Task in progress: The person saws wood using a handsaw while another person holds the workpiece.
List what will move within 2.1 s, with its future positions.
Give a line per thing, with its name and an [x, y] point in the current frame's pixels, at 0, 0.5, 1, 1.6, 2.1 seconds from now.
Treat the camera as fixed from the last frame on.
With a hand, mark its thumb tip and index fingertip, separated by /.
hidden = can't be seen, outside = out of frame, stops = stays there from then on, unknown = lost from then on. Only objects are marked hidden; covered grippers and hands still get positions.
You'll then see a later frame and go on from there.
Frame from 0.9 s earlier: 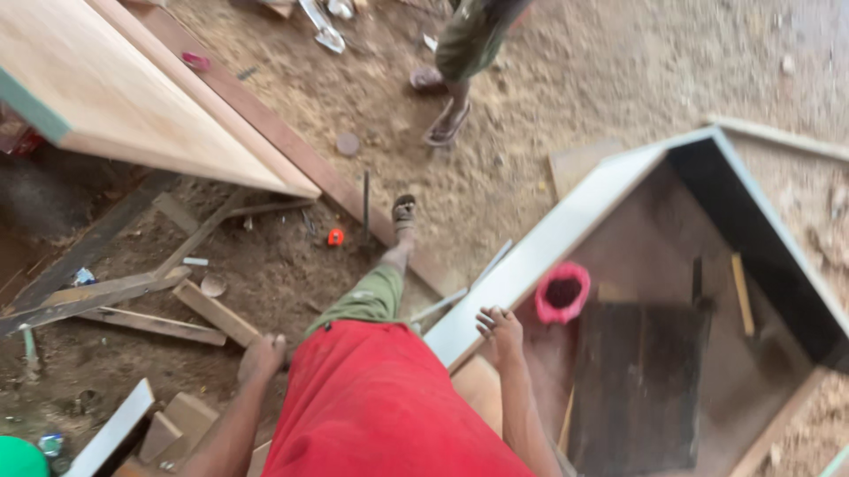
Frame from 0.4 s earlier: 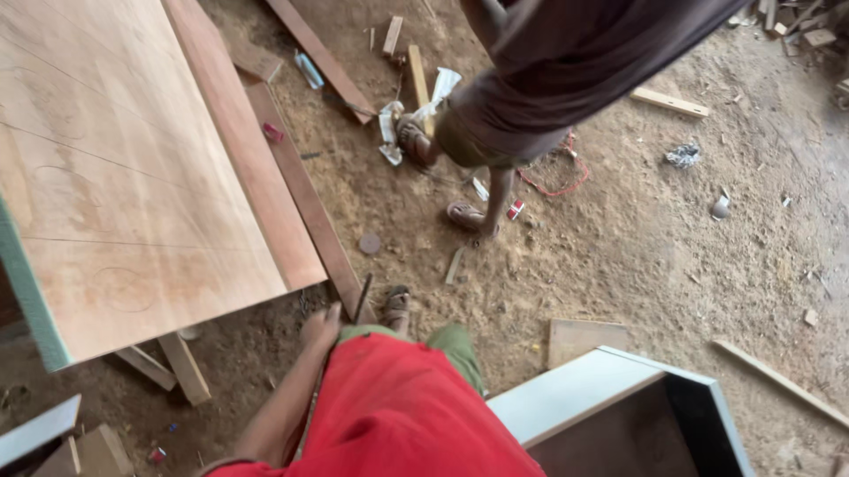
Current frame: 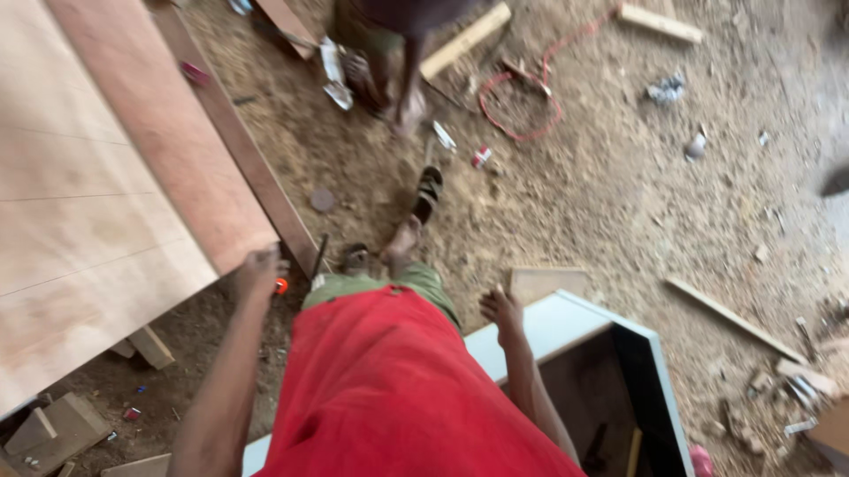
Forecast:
left hand: [275, 246]/[276, 253] [295, 282]/[279, 286] [291, 173]/[280, 171] [301, 274]/[302, 281] [302, 226]/[303, 225]
right hand: [498, 285]/[490, 289] [513, 281]/[507, 282] [499, 288]/[493, 290] [500, 287]/[492, 292] [536, 192]/[535, 193]

